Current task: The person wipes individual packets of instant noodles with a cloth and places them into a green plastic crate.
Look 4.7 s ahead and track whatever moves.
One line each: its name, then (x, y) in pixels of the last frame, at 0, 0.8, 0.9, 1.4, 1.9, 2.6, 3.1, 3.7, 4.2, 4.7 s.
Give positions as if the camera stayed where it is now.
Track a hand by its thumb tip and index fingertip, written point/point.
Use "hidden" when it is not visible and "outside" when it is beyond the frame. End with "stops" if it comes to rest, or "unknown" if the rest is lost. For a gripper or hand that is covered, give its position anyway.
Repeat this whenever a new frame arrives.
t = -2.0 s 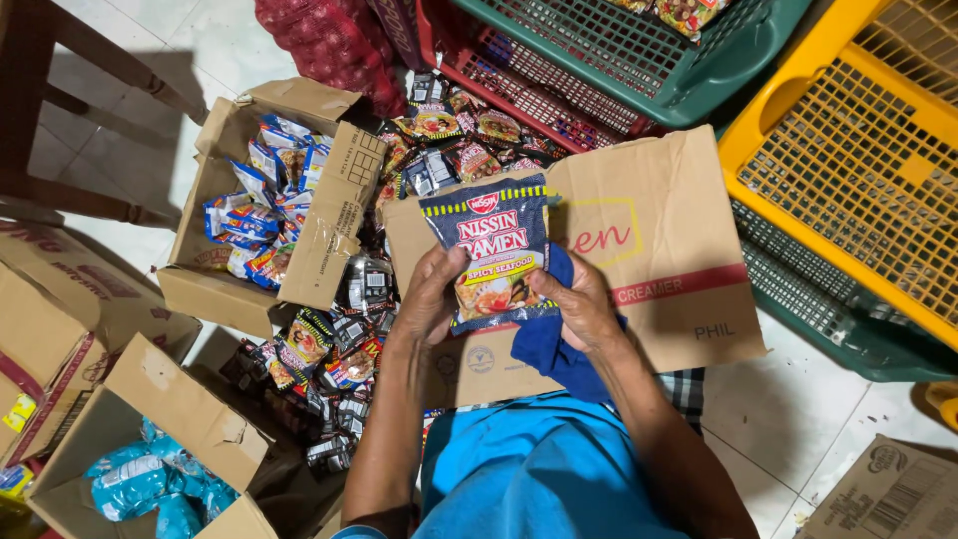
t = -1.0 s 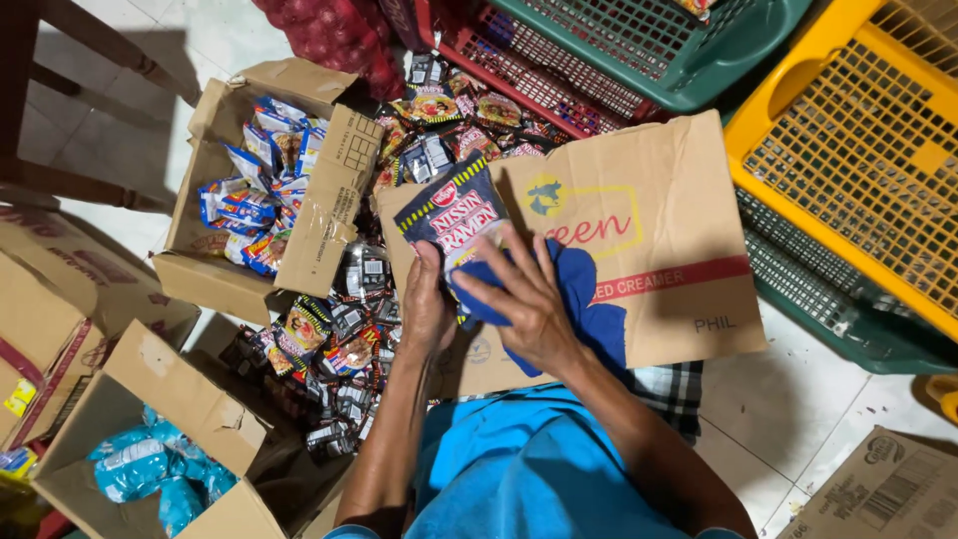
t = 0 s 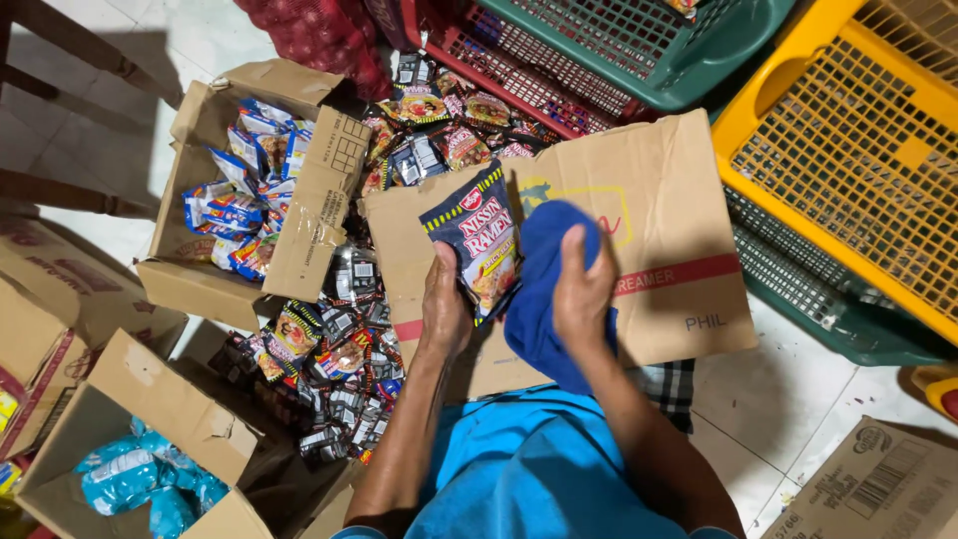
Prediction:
navy blue Nissin Ramen packet: (476, 244) (473, 235) (477, 232) (482, 238) (450, 217) (444, 225) (485, 255) (459, 220) (446, 210) (449, 229)
blue cloth: (551, 296) (557, 286) (554, 291) (556, 290) (554, 299) (565, 299) (559, 314) (554, 283) (553, 287) (563, 325)
left hand: (437, 244)/(481, 231) (453, 246)/(484, 229) (450, 245)/(482, 229) (438, 250)/(489, 224) (421, 224)/(446, 200) (458, 246)/(458, 217) (499, 284)/(493, 246) (410, 233)/(456, 203) (410, 236)/(451, 205) (419, 236)/(447, 212)
right hand: (563, 233)/(557, 222) (483, 288)/(494, 234) (476, 295)/(485, 239) (485, 271)/(492, 221) (503, 322)/(467, 305) (533, 296)/(502, 260) (550, 268)/(513, 222) (517, 300)/(483, 266) (505, 319)/(471, 284) (561, 325)/(547, 269)

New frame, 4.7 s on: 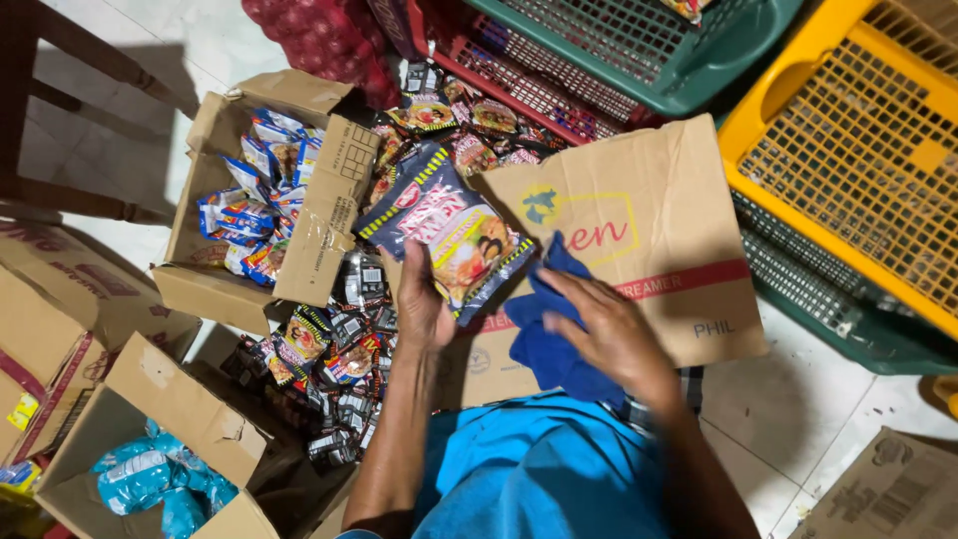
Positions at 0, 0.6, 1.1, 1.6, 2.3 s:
navy blue Nissin Ramen packet: (446, 235) (541, 230) (537, 230) (568, 216) (582, 221)
left hand: (416, 242)/(445, 218) (519, 236)/(517, 219) (502, 220)/(497, 227) (512, 247)/(509, 264) (500, 257)/(500, 253)
right hand: (558, 330)/(544, 273) (583, 233)/(577, 214) (566, 229)/(575, 225) (614, 211)/(590, 208) (638, 196)/(621, 182)

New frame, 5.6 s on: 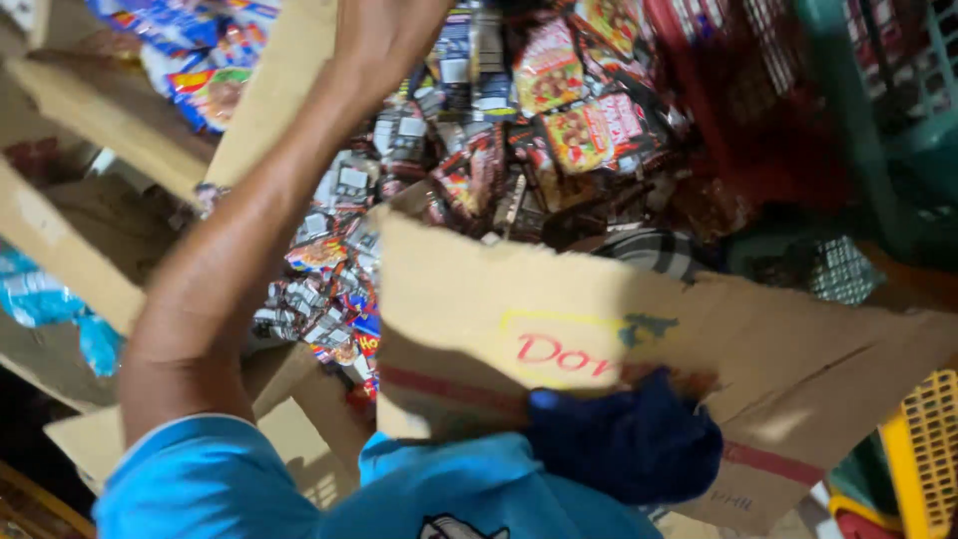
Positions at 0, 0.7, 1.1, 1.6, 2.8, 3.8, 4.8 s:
black and orange Nissin Ramen packet: (401, 135) (401, 135) (320, 163) (284, 249) (680, 511) (687, 411) (646, 478)
blue cloth: (626, 442) (626, 442) (593, 405) (607, 408) (648, 537) (619, 514) outside
right hand: (868, 136)/(866, 103) (701, 266)/(709, 237) (647, 376)/(671, 338) (687, 385)/(713, 369) (708, 439)/(710, 412) (723, 418)/(714, 383) outside/(844, 529)

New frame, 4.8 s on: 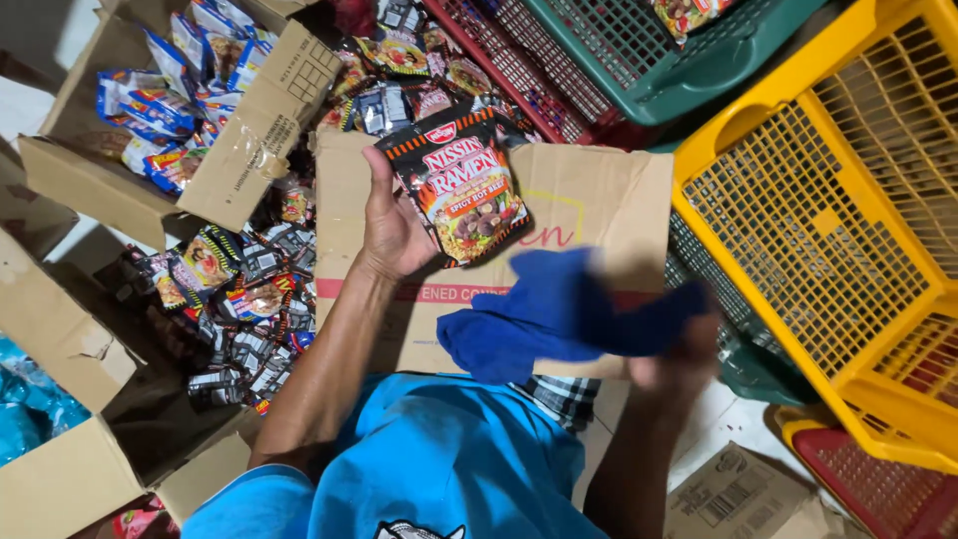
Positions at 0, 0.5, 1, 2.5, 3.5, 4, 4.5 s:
black and orange Nissin Ramen packet: (457, 184) (504, 215) (503, 218) (471, 203) (487, 238) (469, 205) (523, 190)
blue cloth: (554, 314) (503, 305) (504, 307) (502, 309) (507, 321) stops
left hand: (363, 152)/(462, 139) (435, 184)/(516, 184) (438, 184)/(518, 193) (443, 186)/(489, 182) (508, 248)/(505, 225) (476, 213)/(473, 190) (461, 202)/(445, 173)
right hand: (656, 318)/(656, 293) (487, 302)/(491, 261) (513, 284)/(487, 251) (496, 266)/(504, 225) (525, 225)/(532, 190) (532, 239)/(536, 213) (546, 246)/(555, 230)

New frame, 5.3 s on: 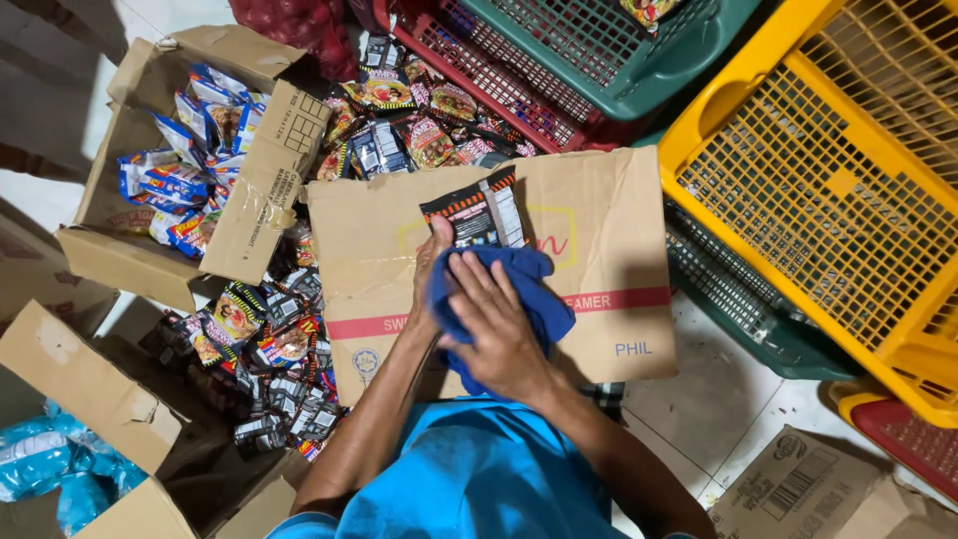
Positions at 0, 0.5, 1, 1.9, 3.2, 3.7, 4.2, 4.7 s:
black and orange Nissin Ramen packet: (479, 225) (475, 243) (473, 269) (476, 262) (392, 223) (415, 222) (386, 235) (384, 229)
blue cloth: (506, 307) (511, 310) (502, 320) (501, 318) (491, 299) (469, 296) (485, 296) (489, 305)
left hand: (435, 229)/(469, 241) (429, 227)/(480, 222) (435, 232)/(491, 224) (463, 238)/(487, 232) (351, 227)/(380, 205) (400, 255)/(434, 232) (332, 237)/(373, 205) (320, 238)/(362, 203)
right hand: (460, 312)/(474, 258) (471, 289)/(499, 227) (488, 255)/(519, 205) (492, 240)/(526, 195) (431, 340)/(438, 298) (414, 323)/(399, 277) (482, 290)/(444, 248) (463, 296)/(433, 277)

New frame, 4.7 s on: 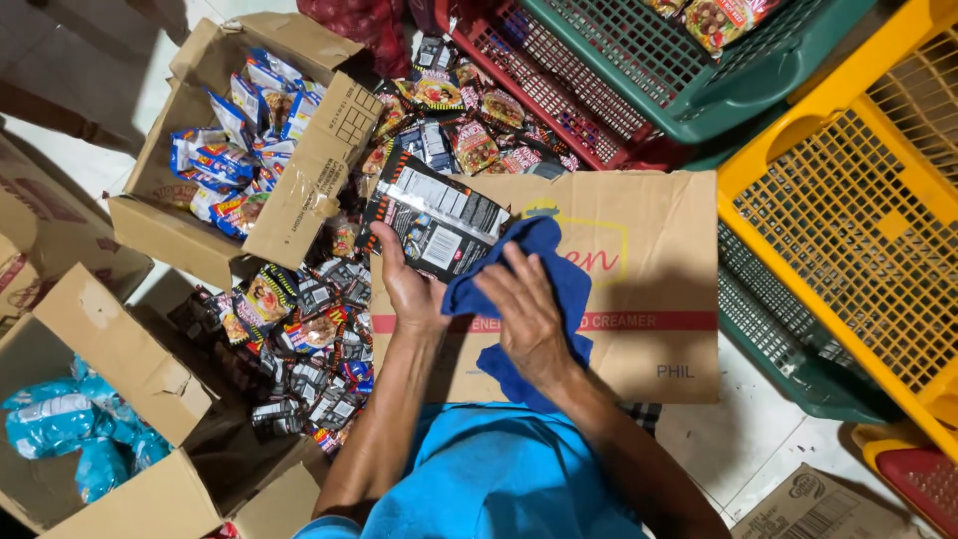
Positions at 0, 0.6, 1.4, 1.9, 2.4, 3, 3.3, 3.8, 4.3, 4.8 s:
black and orange Nissin Ramen packet: (436, 222) (453, 223) (496, 241) (524, 255) (545, 269) (552, 232) (538, 248) (547, 287) (514, 229) (504, 206)
blue cloth: (536, 307) (533, 321) (549, 325) (584, 324) (574, 336) (586, 311) (583, 301) (589, 302) (570, 290) (564, 283)
left hand: (374, 224)/(416, 193) (392, 226)/(429, 190) (496, 254)/(492, 227) (517, 267)/(515, 242) (543, 275)/(530, 244) (525, 233)/(572, 245) (512, 226)/(553, 236) (532, 243)/(564, 262) (508, 230)/(552, 236) (489, 201)/(526, 217)
right hand: (509, 295)/(484, 274) (539, 246)/(539, 224) (573, 250)/(562, 232) (600, 264)/(580, 246) (638, 267)/(618, 261) (549, 300)/(547, 247) (557, 269)/(577, 220) (574, 259)/(577, 207) (551, 290)/(551, 226) (561, 316)/(540, 257)

